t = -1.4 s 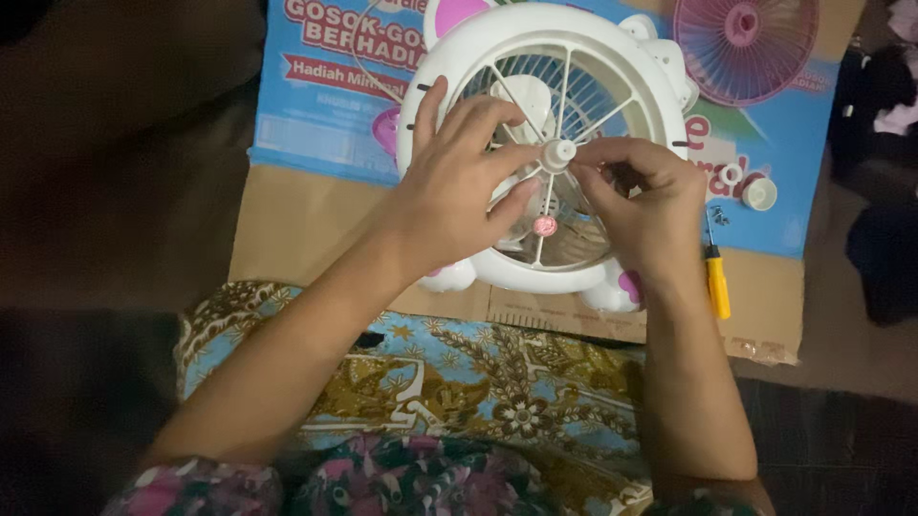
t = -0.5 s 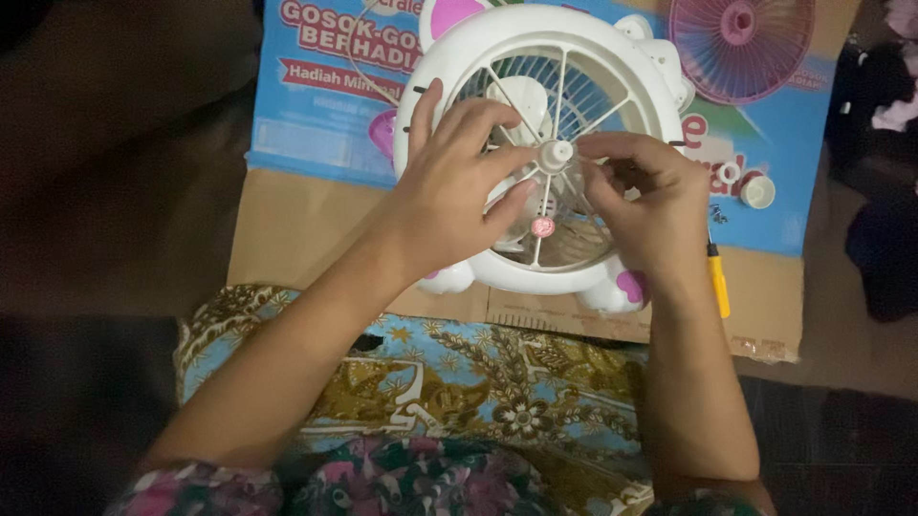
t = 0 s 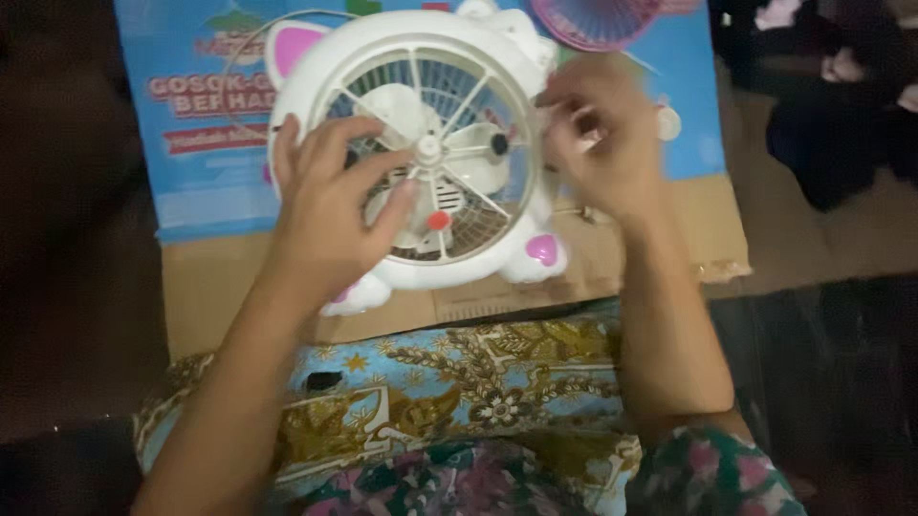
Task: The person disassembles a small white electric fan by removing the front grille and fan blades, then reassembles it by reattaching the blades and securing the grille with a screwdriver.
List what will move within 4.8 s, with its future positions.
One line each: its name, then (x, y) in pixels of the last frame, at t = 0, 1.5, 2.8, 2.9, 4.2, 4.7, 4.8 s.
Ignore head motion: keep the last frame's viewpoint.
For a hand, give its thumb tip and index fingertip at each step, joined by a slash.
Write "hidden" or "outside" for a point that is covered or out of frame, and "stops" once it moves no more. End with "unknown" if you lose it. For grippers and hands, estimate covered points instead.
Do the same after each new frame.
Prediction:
yellow-handled screwdriver: hidden (520, 129) (496, 102) (494, 103) (455, 103) (474, 131) (475, 131)
left hand: (408, 194)/(405, 164) (419, 193)/(422, 155) (421, 194)/(430, 159) (421, 194)/(430, 159) (460, 129)/(458, 91) (425, 139)/(430, 94) (439, 163)/(437, 115)
right hand: (560, 117)/(549, 102) (556, 131)/(529, 92) (479, 123)/(476, 109) (476, 124)/(474, 110) (497, 125)/(492, 58) (483, 111)/(501, 83) (492, 106)/(500, 73)

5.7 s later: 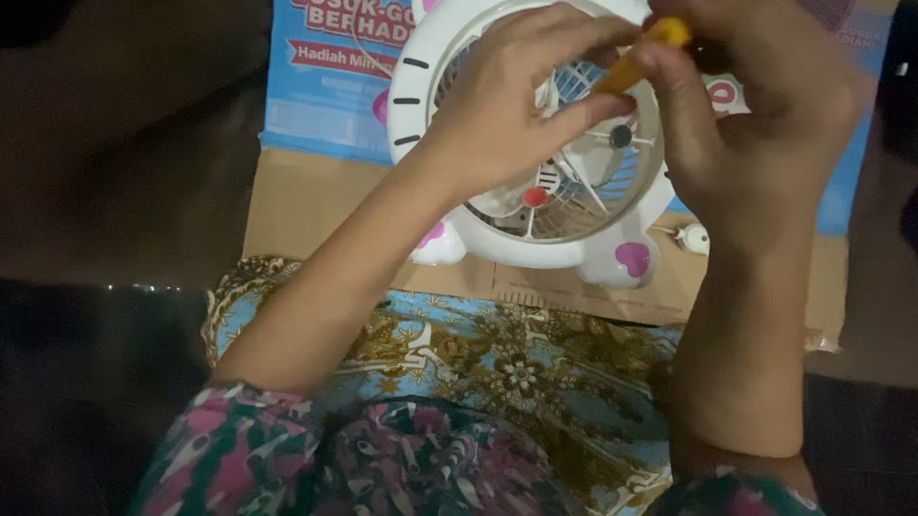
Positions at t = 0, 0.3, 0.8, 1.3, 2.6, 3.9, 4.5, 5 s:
yellow-handled screwdriver: (628, 69) (626, 68) (625, 65) (614, 47) (615, 80) (617, 63) (618, 64) (614, 72)
left hand: (617, 110)/(623, 45) (614, 98)/(623, 44) (617, 108)/(620, 50) (580, 85)/(606, 45) (604, 113)/(607, 68) (596, 97)/(618, 55) (582, 92)/(602, 77) (616, 114)/(611, 47)
right hand: (666, 74)/(675, 32) (646, 81)/(664, 30) (671, 60)/(675, 23) (638, 76)/(648, 38) (644, 62)/(654, 35) (625, 51)/(649, 41) (634, 73)/(621, 50) (634, 47)/(651, 17)

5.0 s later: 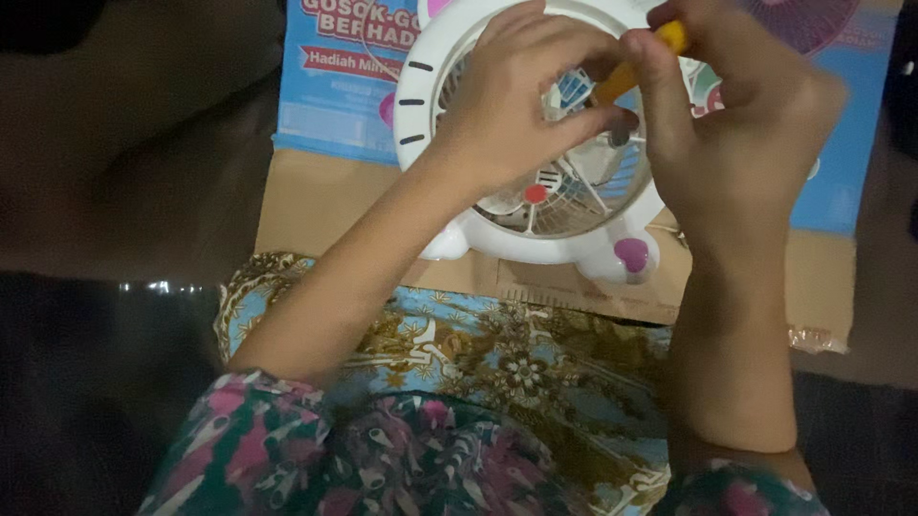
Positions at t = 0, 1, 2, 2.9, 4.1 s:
yellow-handled screwdriver: (621, 77) (627, 74) (630, 78) (643, 96) (642, 75)
left hand: (624, 119)/(619, 54) (613, 110)/(610, 60) (590, 100)/(619, 75) (577, 131)/(606, 87) (594, 132)/(626, 71)
right hand: (641, 53)/(658, 24) (669, 73)/(669, 38) (619, 104)/(664, 110) (665, 47)/(678, 106) (609, 41)/(647, 85)

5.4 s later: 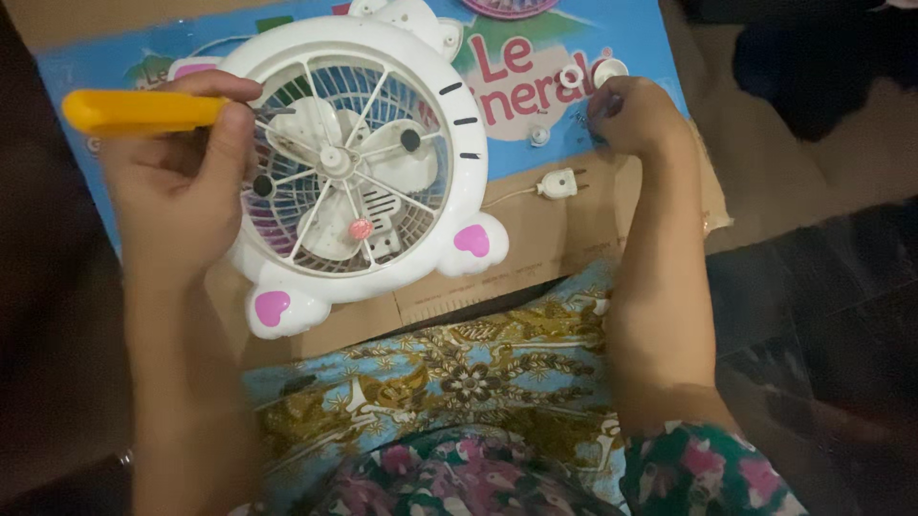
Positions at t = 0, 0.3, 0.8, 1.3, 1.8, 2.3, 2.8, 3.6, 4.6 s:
yellow-handled screwdriver: (169, 112) (168, 110) (142, 113) (142, 117) (174, 119) (204, 121) (212, 127) (200, 123) (148, 170)
left hand: (243, 110)/(248, 91) (242, 112)/(246, 94) (222, 112)/(229, 93) (225, 116)/(227, 97) (249, 117)/(254, 98) (275, 121)/(280, 115) (281, 130)/(287, 120) (273, 127)/(275, 119) (192, 174)/(206, 154)
right hand: (593, 126)/(595, 110) (581, 139)/(602, 135) (589, 125)/(611, 121) (585, 130)/(594, 116) (579, 115)/(594, 108) (591, 111)/(611, 116) (583, 117)/(594, 106) (580, 110)/(587, 105) (299, 181)/(293, 170)

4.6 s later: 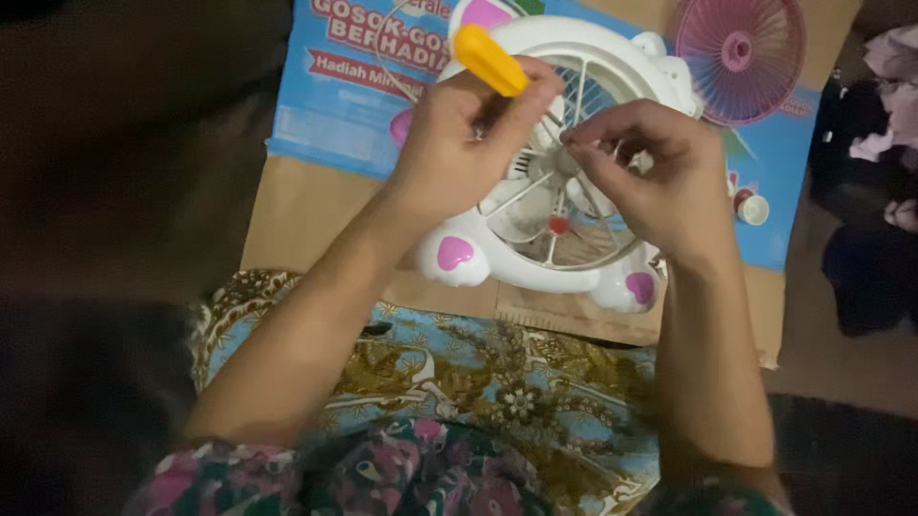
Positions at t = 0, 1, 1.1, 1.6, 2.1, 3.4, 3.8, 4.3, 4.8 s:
yellow-handled screwdriver: (499, 69) (532, 84) (529, 79) (537, 82) (542, 82) (540, 80) (476, 37) (436, 46) (411, 49)
white cat-shaped front fan grille: (562, 158) (562, 158) (562, 158) (562, 158) (562, 158) (562, 158) (588, 167) (528, 151) (456, 130)
white fan body with blades: (548, 166) (548, 166) (548, 166) (548, 166) (548, 166) (548, 166) (573, 172) (521, 164) (472, 150)
left hand: (542, 96)/(551, 86) (557, 106)/(549, 103) (556, 106)/(553, 98) (569, 109)/(570, 96) (572, 111)/(574, 95) (572, 108)/(574, 100) (507, 53)/(503, 60) (473, 98)/(446, 89) (434, 95)/(420, 87)
right hand: (579, 150)/(584, 138) (563, 159)/(566, 143) (569, 156)/(565, 140) (581, 173)/(571, 148) (588, 151)/(583, 137) (699, 98)/(690, 93) (726, 175)/(721, 156) (731, 177)/(693, 154) (659, 196)/(651, 191)

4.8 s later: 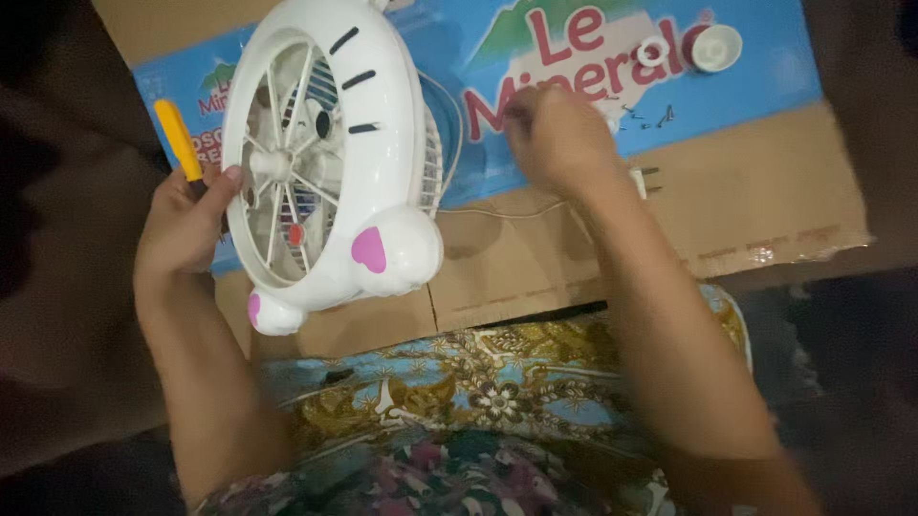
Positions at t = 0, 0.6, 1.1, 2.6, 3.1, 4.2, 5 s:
yellow-handled screwdriver: (184, 151) (149, 105) (129, 101) (124, 157) (105, 167) (139, 154) (174, 145)
white cat-shaped front fan grille: (313, 165) (94, 156) (141, 149) (316, 111) (316, 98) (373, 76) (434, 135)
white fan body with blades: (351, 165) (365, 176) (392, 169) (394, 155) (389, 146) (430, 150) (437, 145)
left hand: (236, 170)/(228, 168) (191, 168)/(197, 158) (183, 146)/(191, 138) (185, 172)/(187, 179) (164, 179)/(170, 180) (195, 178)/(186, 190) (236, 176)/(199, 175)
right hand: (516, 120)/(512, 115) (453, 200)/(455, 159) (457, 205)/(449, 159) (408, 180)/(407, 150) (413, 167)/(415, 146) (530, 134)/(537, 131) (557, 76)/(565, 78)

